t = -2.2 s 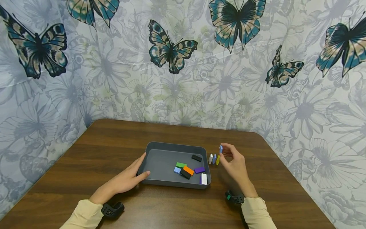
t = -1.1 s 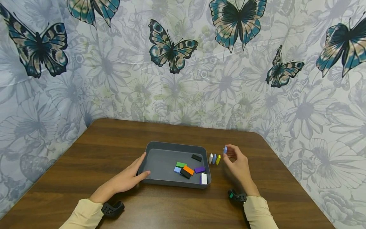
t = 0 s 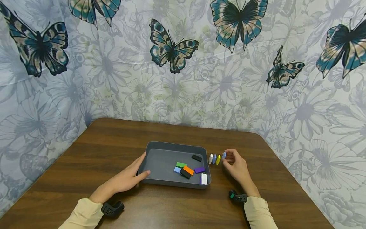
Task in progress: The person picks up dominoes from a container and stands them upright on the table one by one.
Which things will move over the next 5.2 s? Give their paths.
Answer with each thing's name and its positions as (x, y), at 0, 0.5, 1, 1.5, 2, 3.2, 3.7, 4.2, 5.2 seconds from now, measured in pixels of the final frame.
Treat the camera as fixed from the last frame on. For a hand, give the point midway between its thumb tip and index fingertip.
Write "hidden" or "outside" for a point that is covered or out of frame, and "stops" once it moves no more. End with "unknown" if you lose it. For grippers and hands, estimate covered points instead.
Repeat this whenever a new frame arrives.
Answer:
right hand: (224, 157) (223, 159) (222, 161) (222, 162) (222, 162) (222, 156) (222, 155) (219, 155) (209, 159)

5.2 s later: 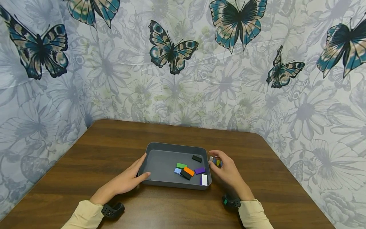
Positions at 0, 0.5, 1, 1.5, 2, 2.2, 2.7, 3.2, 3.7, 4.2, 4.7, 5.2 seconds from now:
right hand: (209, 159) (203, 163) (197, 165) (192, 165) (188, 168) (188, 168) (189, 169) (188, 170) (189, 172) stops

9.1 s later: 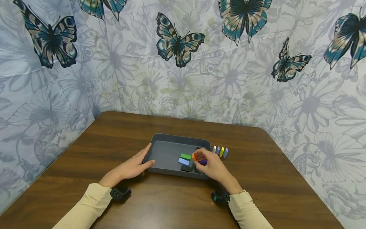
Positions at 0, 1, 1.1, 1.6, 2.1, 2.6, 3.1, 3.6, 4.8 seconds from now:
orange domino: (194, 157) (196, 156) (196, 156) (196, 155) (196, 154) (198, 152) (202, 149) (207, 147) (215, 142)
right hand: (194, 161) (195, 159) (195, 159) (195, 159) (196, 158) (198, 155) (201, 152) (206, 150) (215, 145)

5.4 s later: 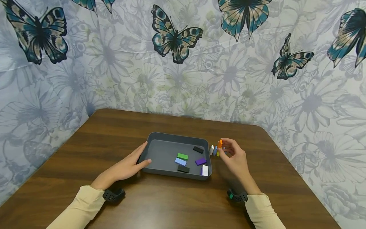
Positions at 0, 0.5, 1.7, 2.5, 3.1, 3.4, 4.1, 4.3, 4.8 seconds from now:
orange domino: (220, 144) (228, 144) (227, 149) stops
right hand: (220, 146) (227, 146) (227, 152) (226, 153) (228, 152) (228, 151) (233, 146) (231, 146) (214, 146)

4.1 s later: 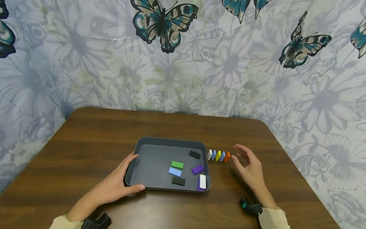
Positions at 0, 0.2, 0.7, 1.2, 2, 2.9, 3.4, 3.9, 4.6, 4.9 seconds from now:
right hand: (235, 152) (232, 153) (213, 155) (189, 160) (178, 163) (179, 167) stops

